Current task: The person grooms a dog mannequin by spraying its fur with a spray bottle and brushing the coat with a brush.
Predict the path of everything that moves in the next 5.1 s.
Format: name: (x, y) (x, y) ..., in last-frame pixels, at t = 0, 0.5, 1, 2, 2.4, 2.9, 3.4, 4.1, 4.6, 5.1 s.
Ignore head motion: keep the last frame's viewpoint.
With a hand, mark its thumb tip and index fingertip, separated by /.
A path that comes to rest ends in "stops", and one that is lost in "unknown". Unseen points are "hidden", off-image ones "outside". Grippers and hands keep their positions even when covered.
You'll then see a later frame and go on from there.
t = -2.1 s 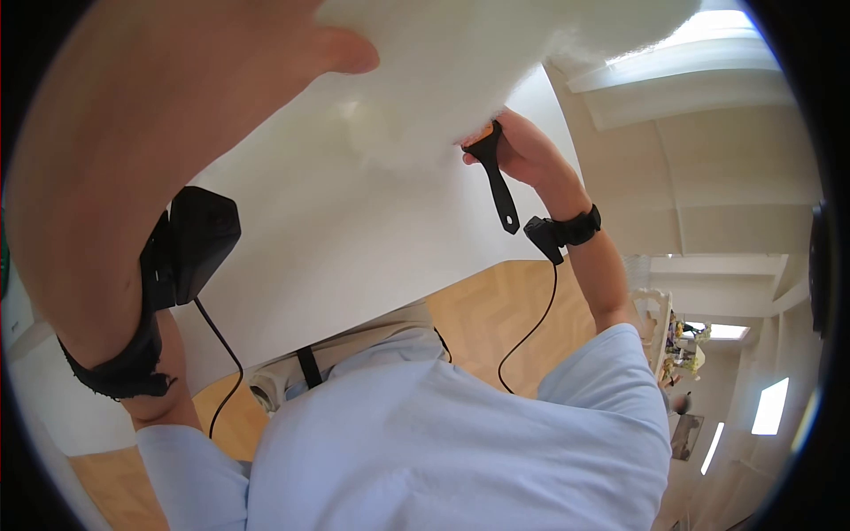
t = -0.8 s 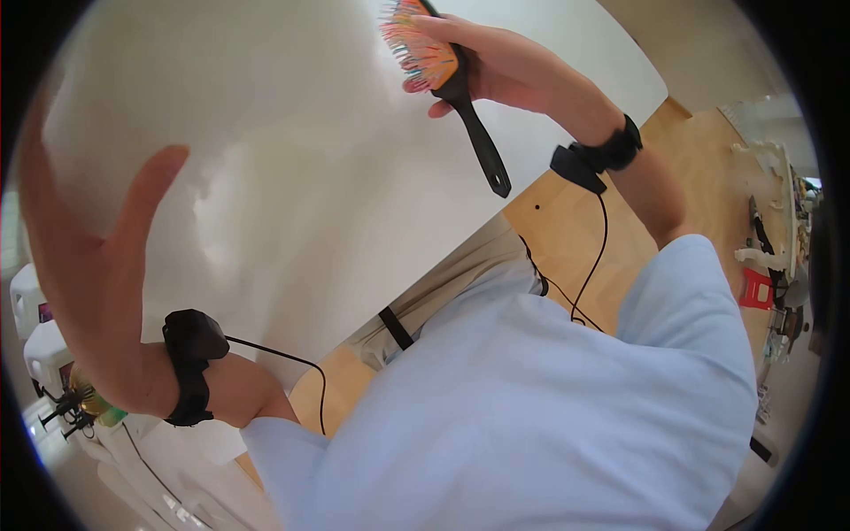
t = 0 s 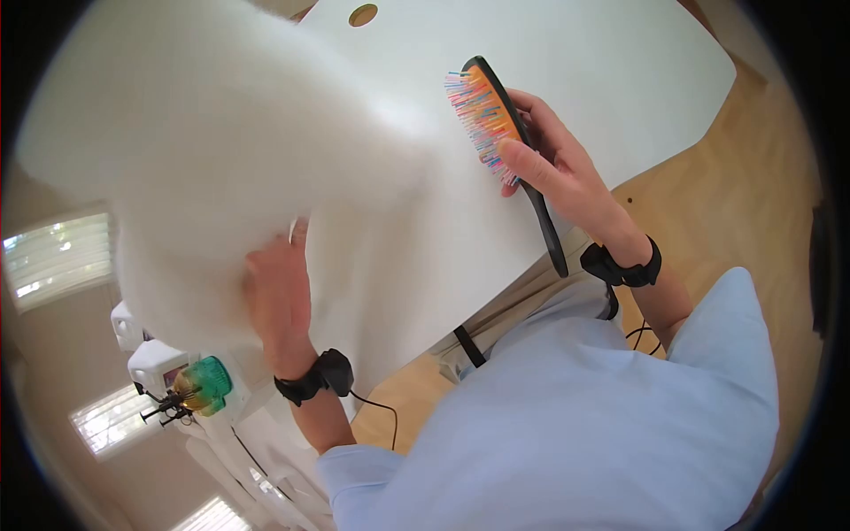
black paddle brush with multicolored bristles: (502, 133) (507, 133) (512, 136) (359, 278) (379, 285) (441, 279) (383, 216) (393, 218) (441, 193) (403, 169)
left hand: (242, 250)/(255, 204) (174, 240)/(200, 185) (159, 271)/(181, 223) (262, 290)/(280, 270) (281, 315)/(263, 299) (330, 322)/(311, 314) (424, 319)/(371, 250) (346, 288)/(380, 224) (358, 231)/(373, 197) (375, 229)/(384, 207)
right hand: (502, 144)/(489, 97) (509, 150)/(493, 100) (516, 154)/(496, 101) (368, 273)/(339, 324) (381, 253)/(344, 321) (453, 255)/(407, 291) (377, 169)/(336, 213) (410, 168)/(342, 219) (464, 154)/(391, 194) (412, 138)/(353, 167)

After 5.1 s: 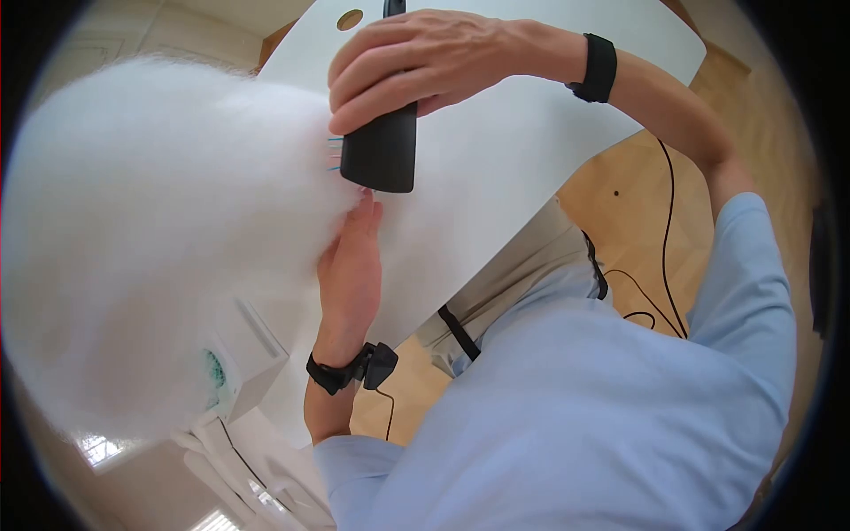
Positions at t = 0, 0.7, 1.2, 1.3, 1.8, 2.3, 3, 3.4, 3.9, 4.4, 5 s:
black paddle brush with multicolored bristles: (382, 133) (440, 147) (407, 159) (422, 166) (368, 160) (429, 206) (366, 246) (412, 233) (337, 203) (382, 307) hidden
left hand: (358, 200)/(367, 184) (347, 203)/(349, 177) (334, 220)/(339, 193) (330, 223)/(335, 199) (339, 244)/(337, 241) (348, 236)/(340, 227) (382, 320)/(361, 287) (292, 360)/(281, 353) (395, 308)/(385, 266) (237, 471)/(193, 525) (371, 402)/(367, 406)
right hand: (391, 110)/(334, 125) (446, 119)/(399, 141) (417, 126)/(367, 165) (433, 132)/(379, 171) (390, 138)/(316, 154) (439, 162)/(382, 217) (367, 190)/(310, 253) (415, 190)/(372, 246) (222, 176)/(134, 186) (382, 234)/(317, 314) unknown

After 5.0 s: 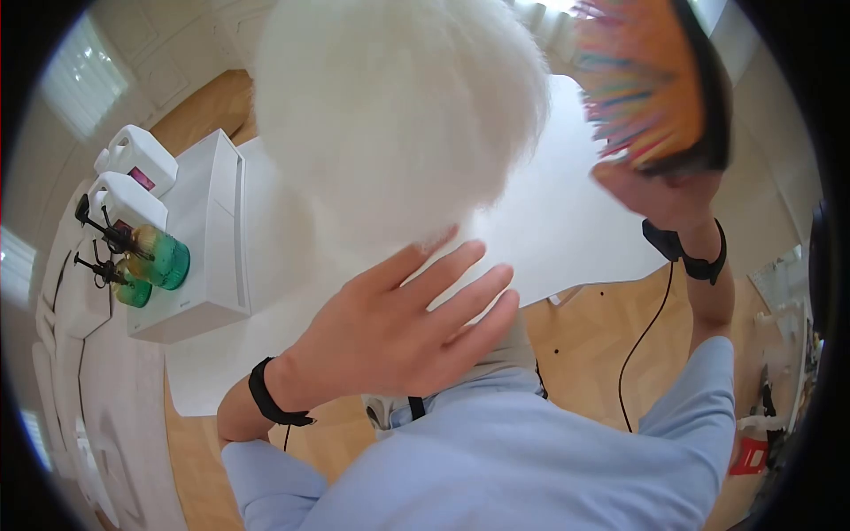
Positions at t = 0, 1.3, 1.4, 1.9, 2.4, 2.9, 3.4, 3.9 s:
black paddle brush with multicolored bristles: (657, 86) (505, 167) (515, 198) (513, 251) (510, 160) (506, 243) (506, 262) (539, 204)
left hand: (484, 309)/(499, 299) (424, 342)/(472, 330) (441, 335)/(493, 320) (488, 240)/(493, 223) (466, 301)/(489, 278) (484, 279)/(499, 276) (486, 244)/(529, 212) (457, 296)/(496, 246)
right hand: (617, 165)/(639, 74) (483, 171)/(543, 124) (500, 193)/(530, 160) (511, 236)/(495, 238) (500, 186)/(526, 126) (507, 235)/(490, 226) (511, 254)/(490, 249) (538, 217)/(546, 172)

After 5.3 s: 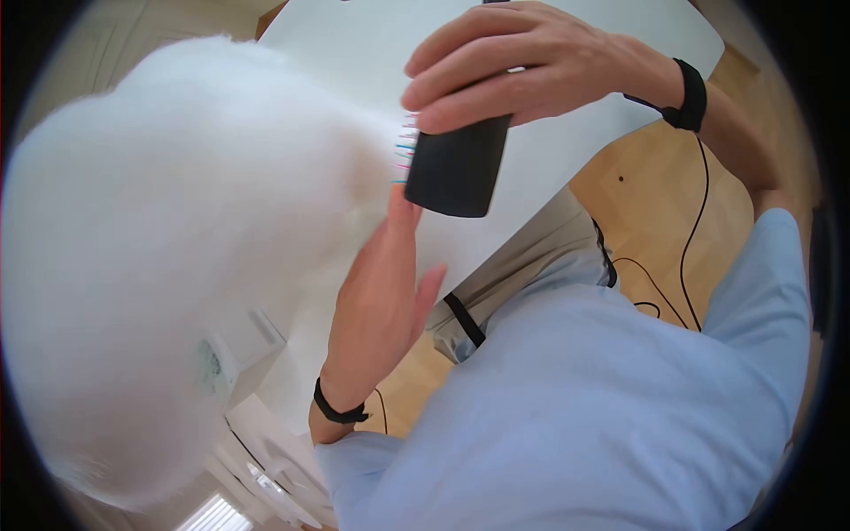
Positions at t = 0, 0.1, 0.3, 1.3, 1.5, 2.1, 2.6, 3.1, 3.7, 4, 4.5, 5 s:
black paddle brush with multicolored bristles: (461, 143) (440, 145) (416, 161) (403, 134) (427, 172) (463, 50) (538, 78) (440, 199) (430, 238) (307, 287) (384, 245) (346, 217)
left hand: (431, 267)/(408, 192) (440, 299)/(421, 219) (403, 293)/(400, 252) (467, 278)/(485, 234) (454, 290)/(464, 265) (403, 231)/(429, 208) (429, 266)/(442, 216) (414, 310)/(396, 260) (404, 334)/(376, 291) (391, 334)/(356, 296) (322, 312)/(291, 309) (316, 298)/(289, 288)
right hand: (475, 115)/(427, 122) (450, 124)/(400, 126) (442, 142)/(378, 156) (435, 126)/(354, 98) (452, 154)/(387, 168) (493, 91)/outside (491, 77)/outside (471, 175)/(361, 158) (468, 223)/(368, 240) (346, 239)/(243, 310) (431, 229)/(331, 245) (387, 189)/(255, 200)

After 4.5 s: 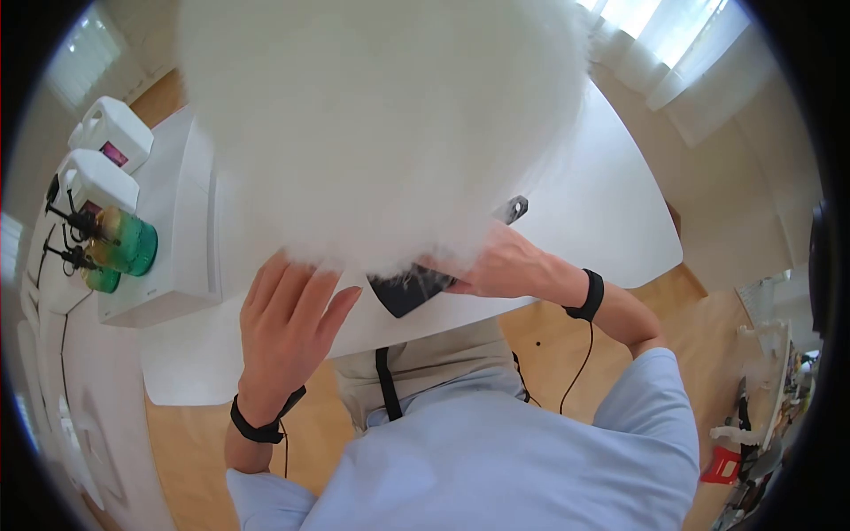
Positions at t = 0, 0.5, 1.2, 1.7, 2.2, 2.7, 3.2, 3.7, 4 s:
black paddle brush with multicolored bristles: (425, 275) (474, 231) (484, 272) (540, 141) (498, 191) (510, 208) (526, 186) (532, 195) (507, 223)
left hand: (343, 293)/(333, 269) (384, 271)/(398, 245) (444, 252)/(460, 223) (421, 267)/(436, 253) (388, 267)/(399, 256) (381, 267)/(398, 261) (381, 287)/(398, 270) (425, 309)/(423, 299) (435, 308)/(443, 286)
right hand: (452, 287)/(402, 247) (477, 237)/(479, 177) (482, 266)/(487, 236) (555, 135)/(511, 118) (506, 169)/(477, 191) (511, 192)/(486, 210) (534, 157)/(501, 163) (479, 50)/(428, 65) (312, 106)/(285, 131)

